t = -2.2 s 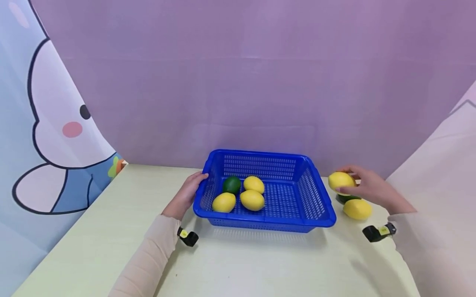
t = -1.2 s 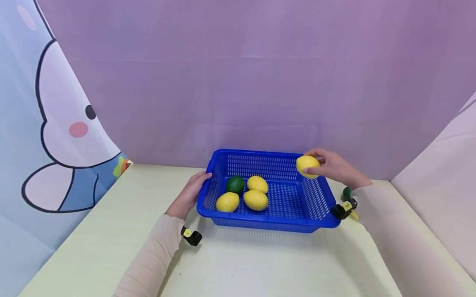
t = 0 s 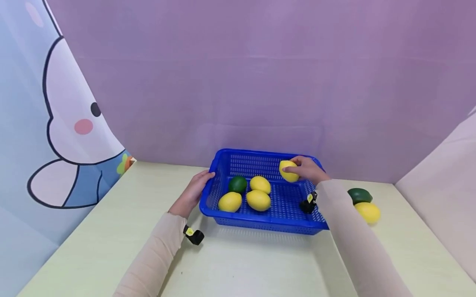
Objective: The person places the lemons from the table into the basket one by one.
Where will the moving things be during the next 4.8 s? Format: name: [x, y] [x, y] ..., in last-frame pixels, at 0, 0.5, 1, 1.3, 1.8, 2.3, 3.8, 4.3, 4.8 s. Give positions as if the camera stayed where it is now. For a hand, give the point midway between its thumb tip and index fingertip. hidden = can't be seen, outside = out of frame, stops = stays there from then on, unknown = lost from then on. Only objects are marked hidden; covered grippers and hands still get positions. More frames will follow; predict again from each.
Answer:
yellow lemon: [289, 171] [292, 182] [291, 192] [290, 194] [292, 193] [287, 195] stops
right hand: [285, 167] [287, 179] [285, 188] [284, 189] [286, 189] [285, 186] [298, 167] [305, 164] [324, 159]

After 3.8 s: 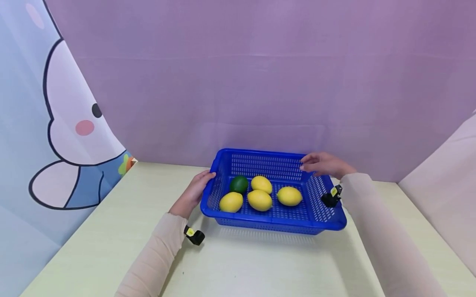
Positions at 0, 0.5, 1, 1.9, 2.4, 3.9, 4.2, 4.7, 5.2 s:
right hand: [299, 166] [307, 163] [325, 158] [348, 174] [359, 181] [372, 204] [373, 207] [371, 210] [371, 211]

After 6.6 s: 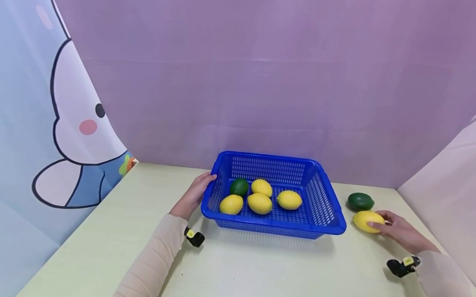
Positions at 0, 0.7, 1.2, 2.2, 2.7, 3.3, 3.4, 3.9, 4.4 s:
yellow lemon: [368, 221] [368, 218] [365, 210] [361, 194] [357, 185] [350, 176] [347, 174] [330, 166] [309, 166]
right hand: [371, 220] [371, 216] [369, 208] [363, 194] [359, 185] [352, 177] [348, 174] [330, 165] [309, 165]

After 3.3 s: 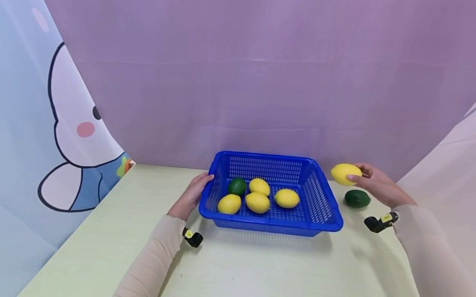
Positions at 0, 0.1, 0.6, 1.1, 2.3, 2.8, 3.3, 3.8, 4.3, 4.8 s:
yellow lemon: [346, 174] [343, 172] [326, 164] [306, 164] [287, 178] [284, 180] [282, 186] stops
right hand: [348, 174] [345, 172] [327, 163] [306, 164] [286, 177] [283, 179] [280, 184] stops

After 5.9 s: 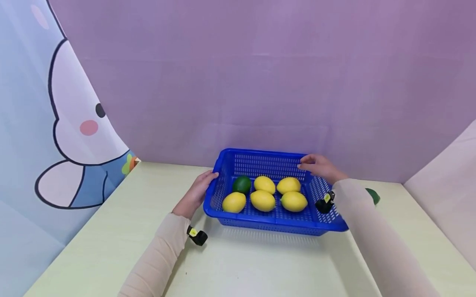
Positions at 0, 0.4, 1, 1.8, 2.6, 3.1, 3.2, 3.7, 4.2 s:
green lime: [372, 196] [372, 196] [372, 196] [372, 196] [372, 196] [372, 196] [364, 198] stops
right hand: [298, 164] [307, 161] [327, 159] [345, 167] [361, 182] [366, 188] [367, 188] [363, 191] [358, 191]

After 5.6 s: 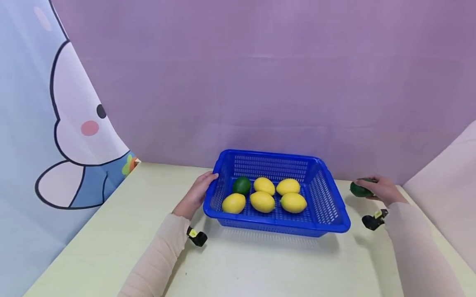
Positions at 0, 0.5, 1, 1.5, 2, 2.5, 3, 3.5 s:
green lime: [363, 188] [355, 175] [346, 168] [335, 163] [321, 162] [307, 164] [294, 175] hidden
right hand: [357, 183] [349, 171] [341, 163] [328, 159] [314, 157] [301, 160] [286, 173] unknown

